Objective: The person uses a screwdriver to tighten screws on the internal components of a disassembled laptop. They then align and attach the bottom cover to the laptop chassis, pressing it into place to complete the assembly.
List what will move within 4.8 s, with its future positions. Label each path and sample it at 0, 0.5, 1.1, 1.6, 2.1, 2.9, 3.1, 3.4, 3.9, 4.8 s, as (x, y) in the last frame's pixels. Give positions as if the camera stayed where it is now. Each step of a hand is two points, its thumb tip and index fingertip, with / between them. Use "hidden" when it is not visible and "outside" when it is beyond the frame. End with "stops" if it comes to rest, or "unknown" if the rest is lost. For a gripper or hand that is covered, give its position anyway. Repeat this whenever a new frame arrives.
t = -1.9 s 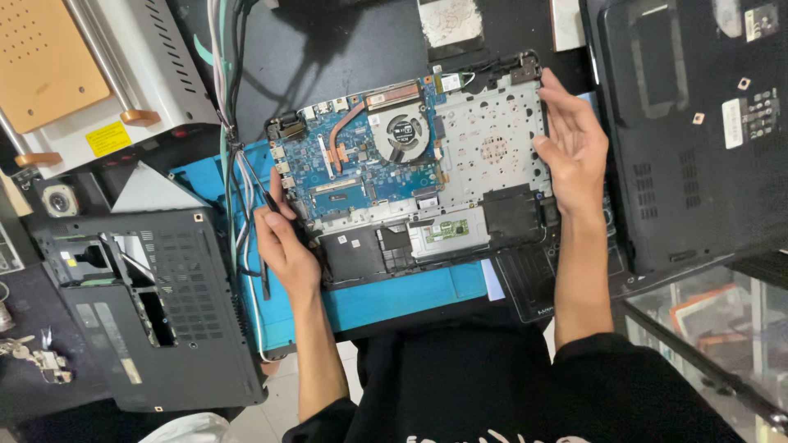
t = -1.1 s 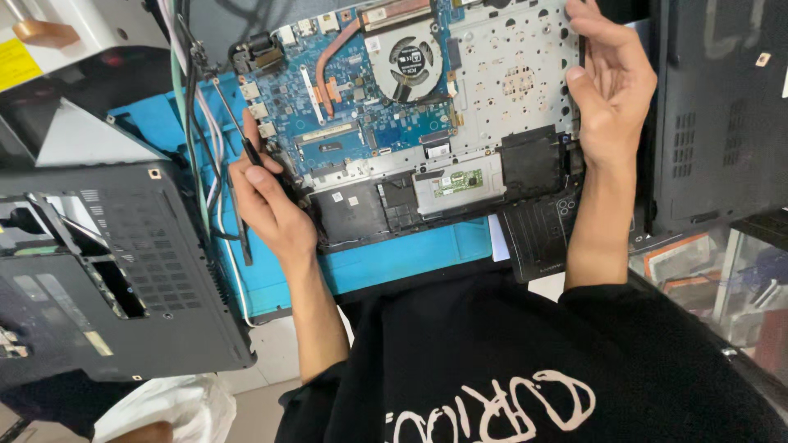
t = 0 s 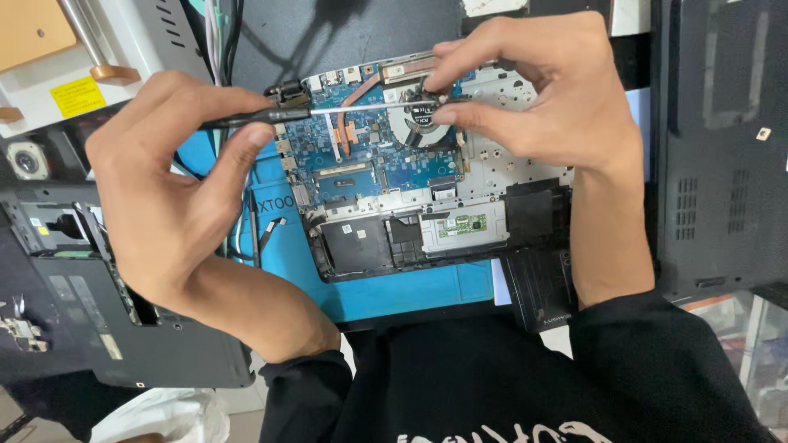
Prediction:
black-handled screwdriver: (302, 113) (303, 129) (285, 122) (284, 125) (287, 117) (284, 114) (289, 119) (295, 126) (240, 127) (271, 126)
magnetic bit with a cluster of screws: (437, 105) (426, 120) (427, 111) (421, 117) (418, 83) (401, 88) (400, 100) (406, 99) (379, 69) (388, 79)
left hand: (261, 136)/(249, 113) (258, 135)/(250, 128) (252, 172)/(234, 131) (277, 218)/(232, 126) (287, 247)/(229, 136) (286, 300)/(231, 143) (288, 232)/(228, 131) (258, 188)/(231, 140) (246, 203)/(209, 142) (223, 150)/(219, 144)
right hand: (448, 113)/(444, 81) (448, 120)/(449, 94) (465, 112)/(459, 99) (467, 118)/(457, 99) (466, 95)/(455, 84) (434, 87)/(423, 86) (424, 102)/(417, 92) (419, 96)/(416, 88) (452, 63)/(457, 39) (434, 72)/(434, 45)

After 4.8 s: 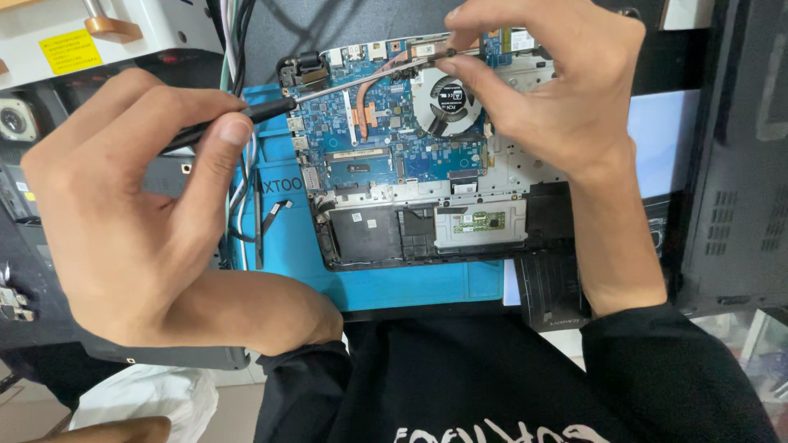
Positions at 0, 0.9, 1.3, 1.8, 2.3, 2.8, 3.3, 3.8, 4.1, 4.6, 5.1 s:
black-handled screwdriver: (281, 106) (166, 98) (179, 75) (244, 58) (259, 47) (236, 46) (249, 48) (235, 37) (191, 26) (339, 52) (354, 68)
magnetic bit with a cluster of screws: (412, 65) hidden hidden hidden hidden hidden hidden hidden hidden (501, 40) (511, 69)
left hand: (227, 128)/(222, 120) (124, 129)/(111, 123) (146, 85)/(128, 84) (198, 73)/(180, 38) (201, 60)/(193, 32) (223, 69)/(183, 29) (233, 50)/(147, 40) (191, 23)/(175, 25) (148, 29)/(120, 41) (291, 55)/(276, 45) (314, 70)/(295, 47)
right hand: (464, 61)/(467, 30) (383, 145)/(350, 80) (387, 142)/(358, 79) (389, 142)/(362, 78) (391, 141)/(363, 81) (391, 139)/(361, 79) (388, 140)/(359, 77) (386, 139)/(358, 79) (388, 137)/(361, 71) (541, 81)/(559, 31) (533, 89)/(553, 35)

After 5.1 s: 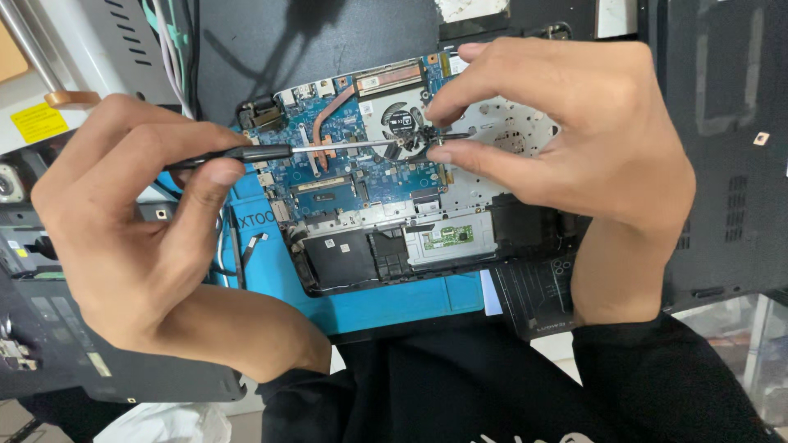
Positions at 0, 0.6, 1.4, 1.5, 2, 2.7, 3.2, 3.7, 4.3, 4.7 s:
black-handled screwdriver: (281, 151) (283, 151) (289, 169) (287, 167) (279, 167) (291, 172) (283, 167) (283, 167) (281, 172) (278, 173)
magnetic bit with a cluster of screws: (425, 137) (420, 141) (421, 150) (416, 147) (412, 149) (420, 157) (411, 150) (407, 148) stops
left hand: (241, 161)/(219, 144) (225, 153)/(218, 152) (230, 146)/(234, 157) (247, 179)/(226, 165) (228, 155)/(222, 158) (241, 164)/(231, 168) (231, 160)/(221, 164) (233, 161)/(220, 173) (264, 190)/(221, 171) (253, 188)/(217, 170)
right hand: (449, 150)/(455, 106) (438, 153)/(449, 119) (446, 144)/(447, 124) (447, 141)/(448, 120) (440, 151)/(446, 125) (432, 159)/(439, 137) (446, 134)/(446, 127) (446, 127)/(438, 119) (443, 138)/(437, 123) (440, 134)/(440, 124)

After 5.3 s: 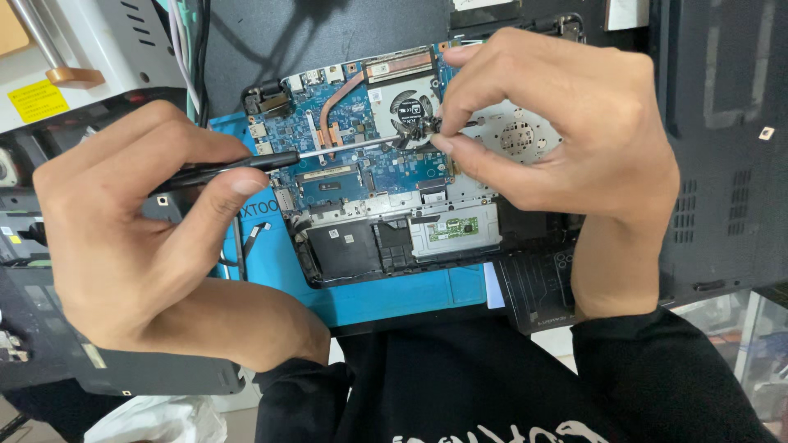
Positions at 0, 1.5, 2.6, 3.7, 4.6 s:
black-handled screwdriver: (288, 158) (279, 156) (280, 143) (278, 139) (247, 141)
magnetic bit with a cluster of screws: (422, 128) (415, 139) (414, 120) (415, 109) (405, 95)
left hand: (265, 177)/(223, 154) (263, 178)/(217, 138) (261, 167)/(217, 143) (256, 167)/(214, 142) (231, 166)/(183, 144)
right hand: (441, 129)/(452, 115) (431, 135)/(445, 116) (444, 109)/(440, 99) (457, 98)/(466, 86) (480, 81)/(481, 64)

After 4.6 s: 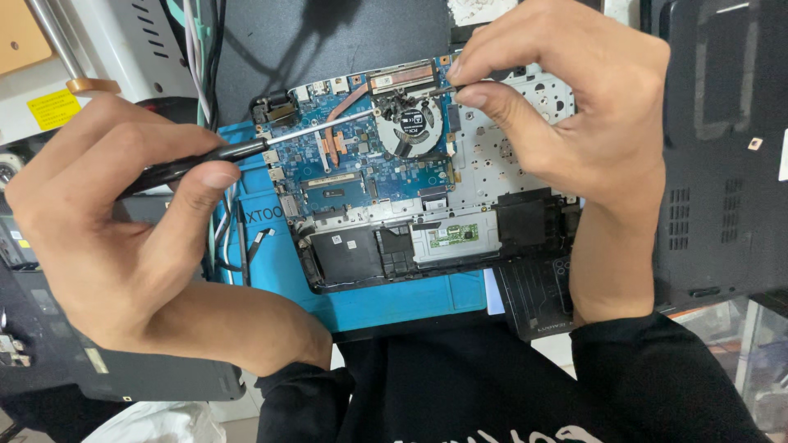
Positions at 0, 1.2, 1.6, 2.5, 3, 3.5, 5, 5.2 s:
open laptop chassis with blue motherboard: (420, 170) (420, 170) (420, 170) (424, 149) (430, 149) (443, 145) (466, 130) (466, 130)
black-handled screwdriver: (256, 146) (412, 51) outside outside hidden hidden (427, 37) (420, 43)
magnetic bit with a cluster of screws: (406, 103) hidden hidden hidden hidden hidden (525, 51) (519, 53)
left hand: (240, 171)/(196, 150) (390, 53)/(380, 35) outside outside outside outside (390, 39)/(388, 28) (380, 47)/(382, 34)
right hand: (478, 90)/(478, 74) (570, 42)/outside (547, 53)/(575, 0) (535, 52)/(583, 1) (539, 54)/outside (542, 52)/outside (526, 62)/(548, 38) (526, 67)/(546, 45)

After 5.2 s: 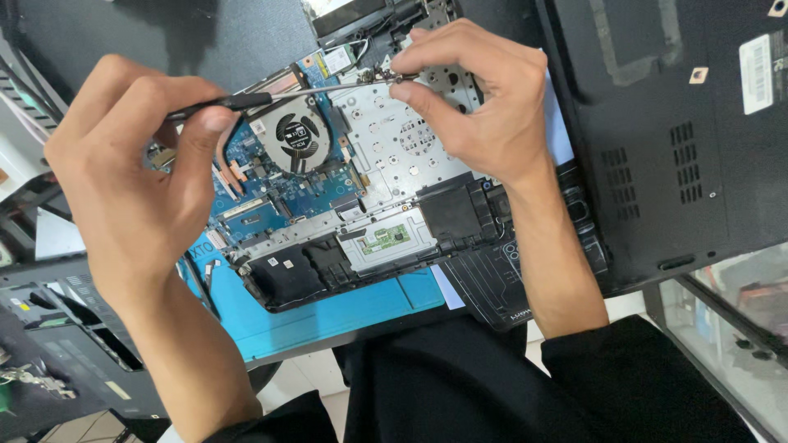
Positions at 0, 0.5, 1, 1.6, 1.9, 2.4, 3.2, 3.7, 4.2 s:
black-handled screwdriver: (261, 98) (264, 101) (263, 99) (271, 98) (274, 97) (283, 102) (266, 96) (278, 79) (287, 56)
magnetic bit with a cluster of screws: (379, 76) (379, 80) (377, 78) (384, 77) (383, 76) (392, 66) (385, 53) (381, 52) (401, 25)
left hand: (213, 121)/(205, 110) (217, 126)/(210, 109) (217, 131)/(210, 107) (226, 125)/(216, 103) (231, 124)/(219, 106) (245, 119)/(232, 114) (214, 128)/(213, 119) (223, 120)/(216, 101) (222, 113)/(213, 87)
right hand: (398, 87)/(405, 62) (397, 88)/(407, 71) (400, 88)/(406, 68) (403, 86)/(411, 66) (398, 81)/(409, 70) (408, 70)/(416, 57) (429, 38)/(434, 36) (441, 27)/(441, 25) (448, 21)/(445, 15)

